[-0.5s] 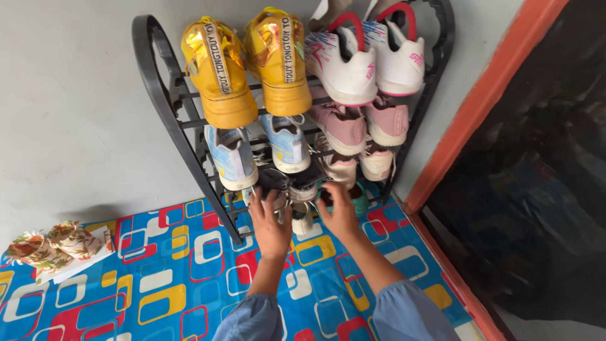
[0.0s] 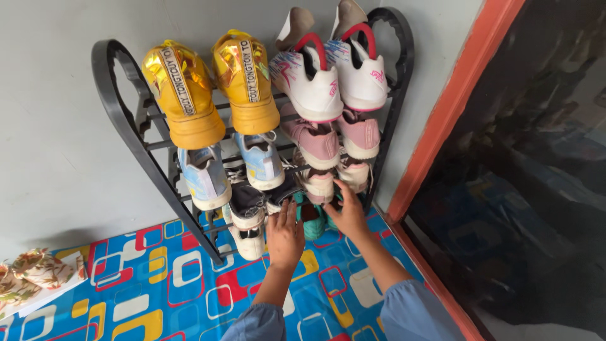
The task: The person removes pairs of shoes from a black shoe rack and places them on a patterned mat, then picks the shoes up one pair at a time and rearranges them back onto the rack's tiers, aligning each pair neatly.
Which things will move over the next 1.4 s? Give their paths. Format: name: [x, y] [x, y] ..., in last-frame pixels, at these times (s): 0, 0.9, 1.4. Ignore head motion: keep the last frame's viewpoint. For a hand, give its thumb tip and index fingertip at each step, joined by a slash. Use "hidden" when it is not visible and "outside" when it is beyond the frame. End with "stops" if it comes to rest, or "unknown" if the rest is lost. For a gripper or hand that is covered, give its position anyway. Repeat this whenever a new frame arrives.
left hand: [298, 220]/[293, 200] [307, 219]/[283, 194] [309, 225]/[289, 197]
right hand: [325, 204]/[335, 179] [313, 205]/[324, 178] [330, 199]/[341, 177]

